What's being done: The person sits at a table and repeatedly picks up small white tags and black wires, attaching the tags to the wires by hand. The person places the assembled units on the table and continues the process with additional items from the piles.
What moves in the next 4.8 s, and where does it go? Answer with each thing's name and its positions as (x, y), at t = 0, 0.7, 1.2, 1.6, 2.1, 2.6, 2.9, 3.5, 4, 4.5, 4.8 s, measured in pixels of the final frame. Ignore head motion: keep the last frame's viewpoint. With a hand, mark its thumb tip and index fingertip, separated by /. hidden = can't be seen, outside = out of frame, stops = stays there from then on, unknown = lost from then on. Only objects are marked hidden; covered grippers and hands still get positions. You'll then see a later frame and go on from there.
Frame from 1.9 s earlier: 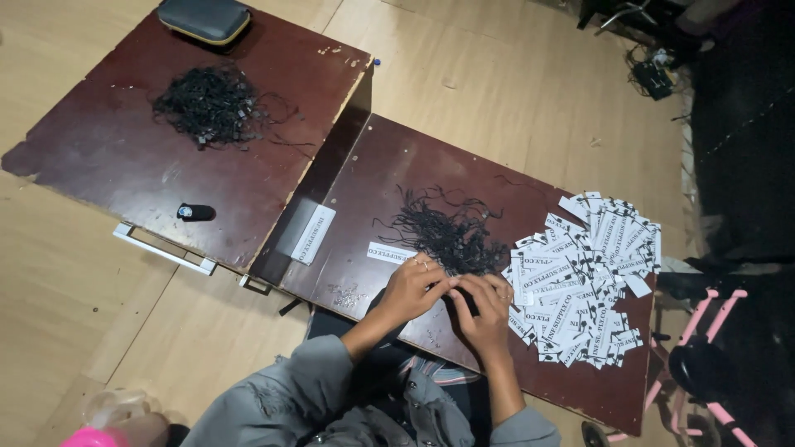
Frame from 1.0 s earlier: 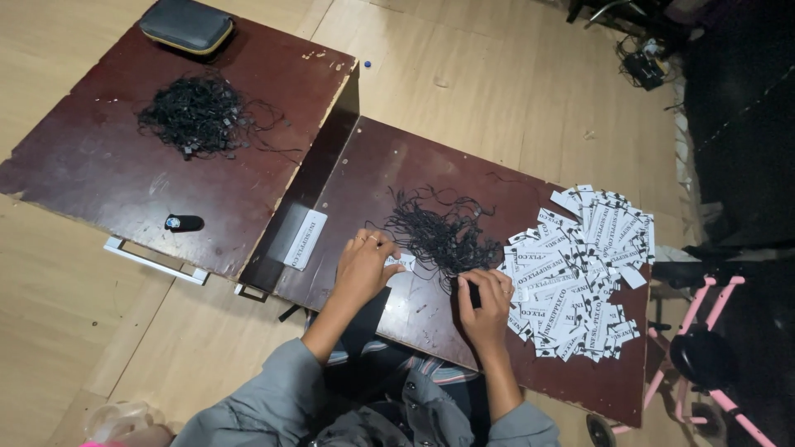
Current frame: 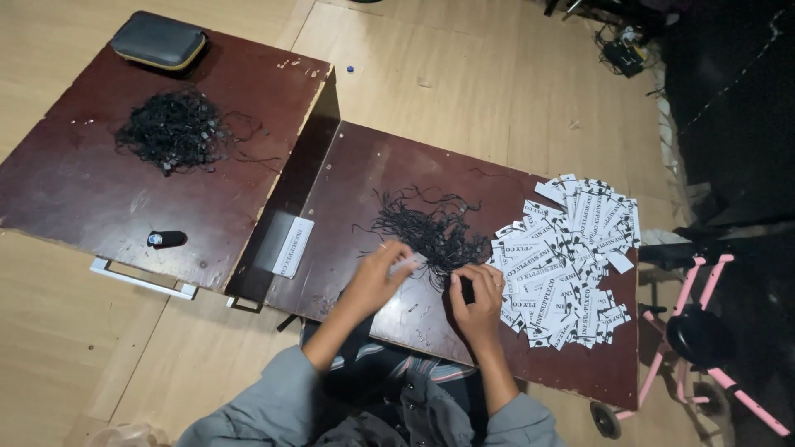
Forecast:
white printed tag: (407, 264) (430, 282) (432, 278) (428, 274) (424, 272) (418, 270) (419, 271) hidden hidden (437, 283) (425, 274)
thin black string: (447, 277) (443, 275) (448, 275) (454, 275) (472, 287) (436, 279) (433, 280) hidden hidden hidden (440, 276)
left hand: (415, 269)/(413, 261) (433, 280)/(443, 269) (431, 282)/(443, 263) (432, 279)/(439, 263) (426, 277)/(432, 264) (428, 273)/(431, 261) (428, 272)/(428, 264) (435, 282)/(440, 273) (433, 280)/(440, 274) (438, 282)/(445, 283) (432, 276)/(436, 266)
right hand: (454, 274)/(453, 275) (446, 276)/(446, 278) (446, 274)/(444, 267) (468, 269)/(465, 268) (506, 273)/(498, 266) (441, 278)/(440, 273) (436, 282)/(438, 280) (447, 283)/(446, 277) (445, 282)/(446, 277) (455, 277)/(451, 272) (447, 278)/(442, 271)

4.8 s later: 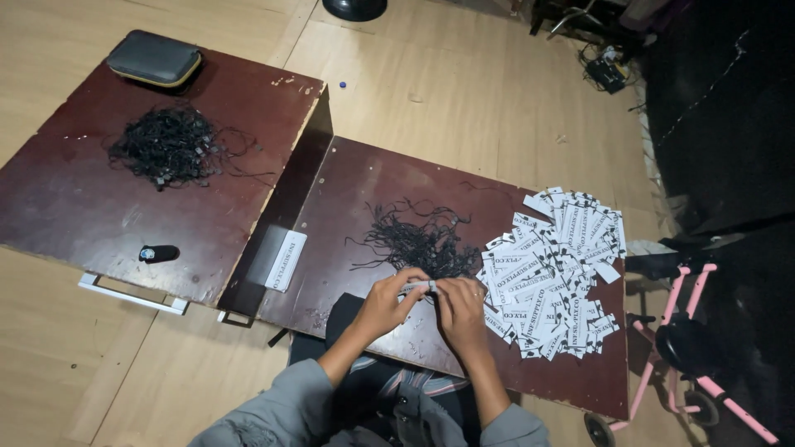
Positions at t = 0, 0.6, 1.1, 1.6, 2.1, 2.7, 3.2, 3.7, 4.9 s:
white printed tag: (417, 287) (413, 285) (413, 281) (421, 288) (429, 296) (425, 307) (412, 286) (410, 283) (419, 288)
left hand: (425, 289)/(429, 279) (424, 284)/(427, 278) (418, 281)/(423, 274) (428, 292)/(433, 288) (432, 298)/(439, 297) (430, 307)/(438, 304) (424, 288)/(426, 270) (419, 281)/(423, 275) (425, 288)/(429, 281)

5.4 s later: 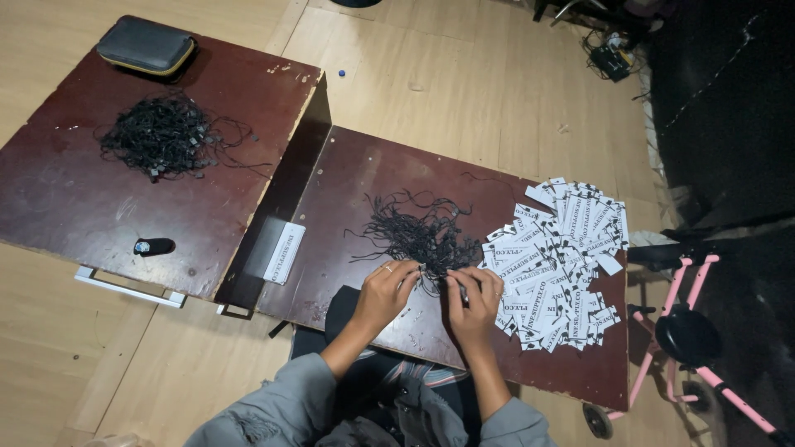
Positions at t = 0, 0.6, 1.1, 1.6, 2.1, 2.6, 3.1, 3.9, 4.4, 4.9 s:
white printed tag: (414, 272) (424, 279) (418, 284) (412, 288) (409, 286) (415, 300) (418, 308) (413, 301) (425, 285) (489, 270)
left hand: (419, 274)/(420, 267) (425, 279)/(427, 275) (429, 285)/(434, 281) (427, 285)/(430, 278) (423, 285)/(427, 276) (421, 286)/(426, 272) (423, 284)/(427, 275) (417, 274)/(420, 268) (413, 272)/(423, 259) (430, 289)/(436, 278)
right hand: (450, 277)/(450, 273) (429, 288)/(432, 289) (443, 282)/(443, 282) (440, 284)/(441, 287) (435, 289)/(436, 291) (439, 284)/(437, 288) (436, 285)/(436, 286) (425, 293)/(429, 299) (428, 291)/(430, 294) (498, 278)/(497, 274)

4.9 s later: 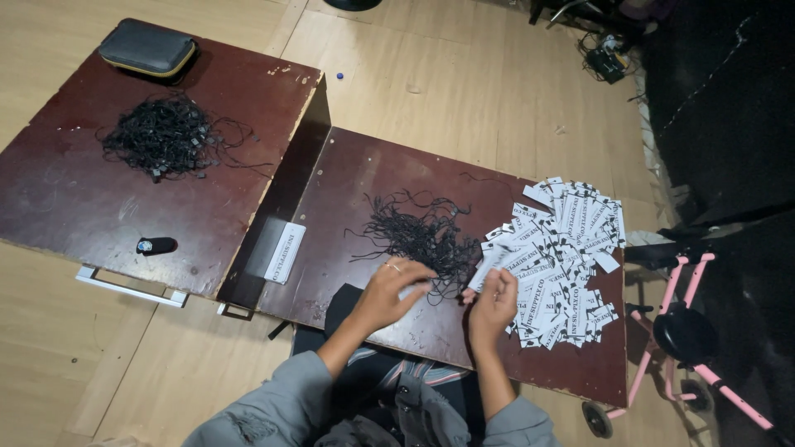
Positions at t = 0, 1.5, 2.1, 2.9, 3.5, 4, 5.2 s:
white printed tag: hidden (284, 252) (284, 252) (283, 249) (377, 263) (388, 281) (375, 267)
small stack of white tags: hidden hidden hidden (264, 250) (362, 264) (384, 279) (374, 264)
left hand: (429, 287)/(435, 276) (360, 268)/(358, 253) (323, 288)/(307, 264) (319, 283)/(305, 264) (380, 284)/(370, 254) (390, 300)/(393, 269) (422, 242)/(429, 235)
right hand: (497, 276)/(495, 272) (406, 282)/(404, 283) (308, 242)/(303, 220) (296, 239)/(298, 221) (387, 262)/(395, 242) (405, 285)/(412, 272) (449, 247)/(444, 239)

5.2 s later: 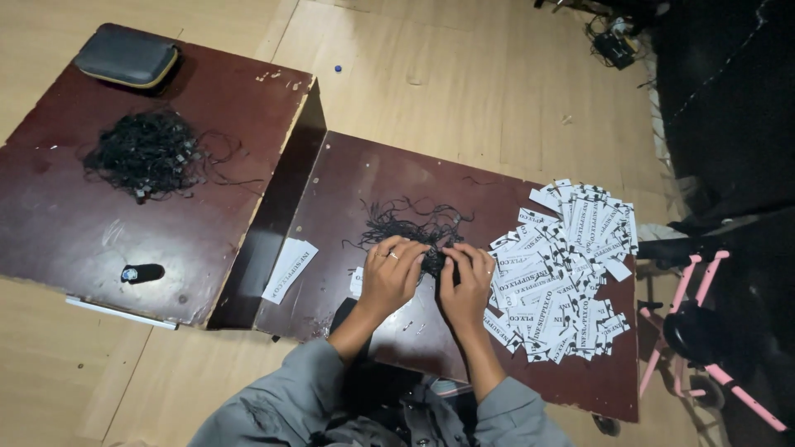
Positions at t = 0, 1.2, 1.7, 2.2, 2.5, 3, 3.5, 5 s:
left hand: (421, 256)/(428, 248) (429, 262)/(430, 259) (426, 261)/(426, 259) (430, 265)/(429, 263) (423, 260)/(422, 259) (406, 248)/(405, 256) (408, 250)/(409, 256) (423, 261)/(426, 262)
right hand: (450, 258)/(445, 250) (450, 260)/(447, 255) (472, 260)/(467, 251) (443, 265)/(439, 258) (479, 263)/(475, 258) (487, 263)/(486, 257) (466, 261)/(470, 251) (421, 273)/(423, 260)

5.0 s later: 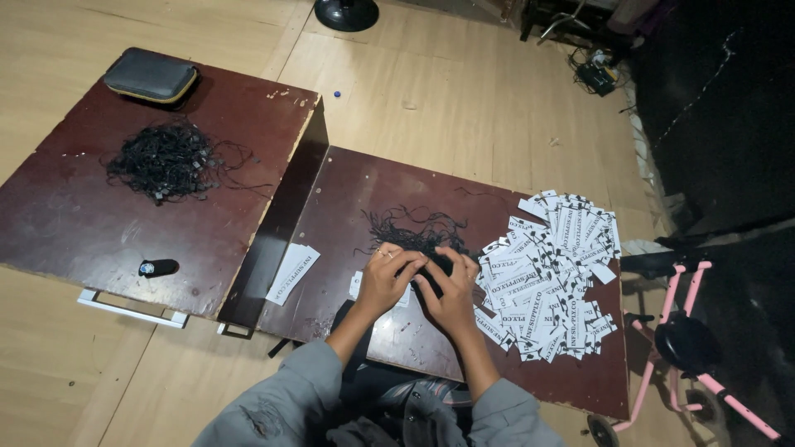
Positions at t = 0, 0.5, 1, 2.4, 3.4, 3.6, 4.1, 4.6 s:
white printed tag: (375, 288) (375, 288) (375, 288) (375, 288) (394, 287) (405, 283) (416, 269) (422, 271)
thin black string: hidden hidden (428, 263) (460, 275) (438, 276) (429, 277) stops
left hand: (421, 261)/(424, 262) (420, 266)/(418, 267) (426, 272)/(426, 269) (396, 242)/(407, 243) (380, 298)/(379, 275) (395, 293)/(396, 274) (421, 280)/(419, 264) (418, 277)/(422, 271)
right hand: (419, 275)/(421, 262) (427, 271)/(428, 272) (435, 269)/(426, 260) (483, 276)/(479, 275) (452, 280)/(452, 279) (438, 279)/(441, 277) (442, 276)/(443, 270) (427, 281)/(434, 273)

